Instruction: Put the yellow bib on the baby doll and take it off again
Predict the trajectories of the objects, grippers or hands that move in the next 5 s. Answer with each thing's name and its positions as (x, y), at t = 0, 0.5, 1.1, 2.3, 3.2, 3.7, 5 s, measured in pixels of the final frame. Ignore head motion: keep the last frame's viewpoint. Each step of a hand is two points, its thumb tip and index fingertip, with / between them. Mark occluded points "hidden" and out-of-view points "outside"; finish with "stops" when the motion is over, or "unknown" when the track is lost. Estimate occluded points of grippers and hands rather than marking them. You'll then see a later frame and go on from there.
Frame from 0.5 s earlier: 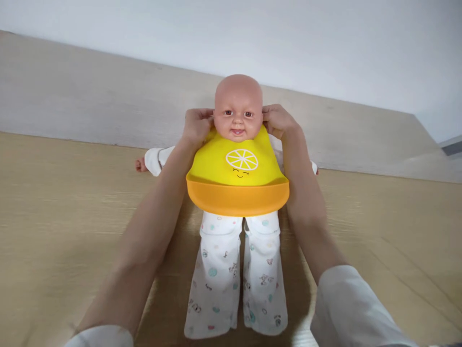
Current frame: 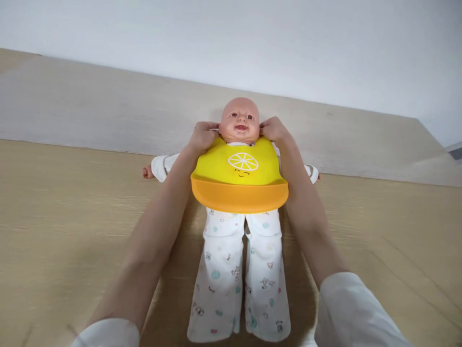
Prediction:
right hand: (259, 135)/(259, 136) (264, 136)/(263, 135) (290, 180)/(288, 181) (283, 206)/(284, 184) (280, 207)/(276, 190) (284, 204)/(282, 193) outside

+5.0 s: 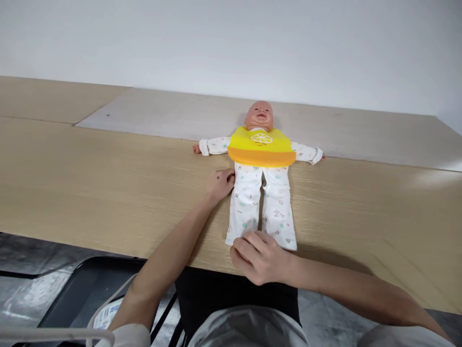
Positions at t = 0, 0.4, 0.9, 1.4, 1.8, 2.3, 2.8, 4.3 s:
left hand: (230, 177)/(235, 181) (230, 177)/(235, 181) (231, 178)/(236, 181) (232, 177)/(238, 180) (232, 177)/(238, 180) (232, 176)/(238, 179) (232, 176)/(238, 179) (214, 152)/(216, 147)
right hand: (238, 256)/(236, 254) (224, 295)/(224, 290) (228, 296)/(232, 290) (231, 290)/(214, 272) (232, 290)/(216, 272) (233, 294)/(219, 290) (233, 290)/(213, 281) (300, 148)/(295, 146)

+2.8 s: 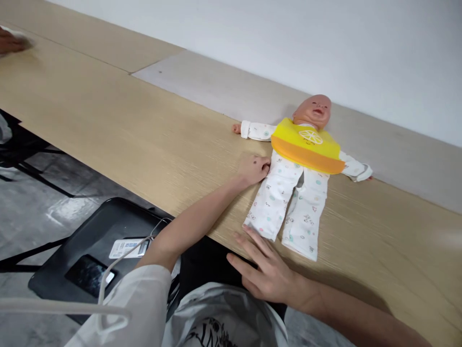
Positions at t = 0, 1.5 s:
left hand: (264, 166)/(268, 171) (255, 136)/(259, 132)
right hand: (244, 271)/(230, 257) (359, 159)/(355, 155)

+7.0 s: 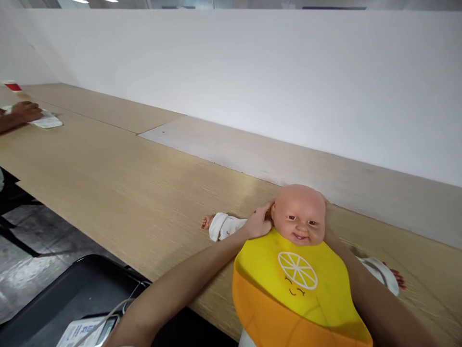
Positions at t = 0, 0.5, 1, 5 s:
yellow bib with orange pocket: (296, 287) (296, 282) (296, 280) outside
left hand: (270, 224)/(285, 203) (265, 220)/(274, 199) (266, 214)/(273, 197) (264, 224)/(273, 225)

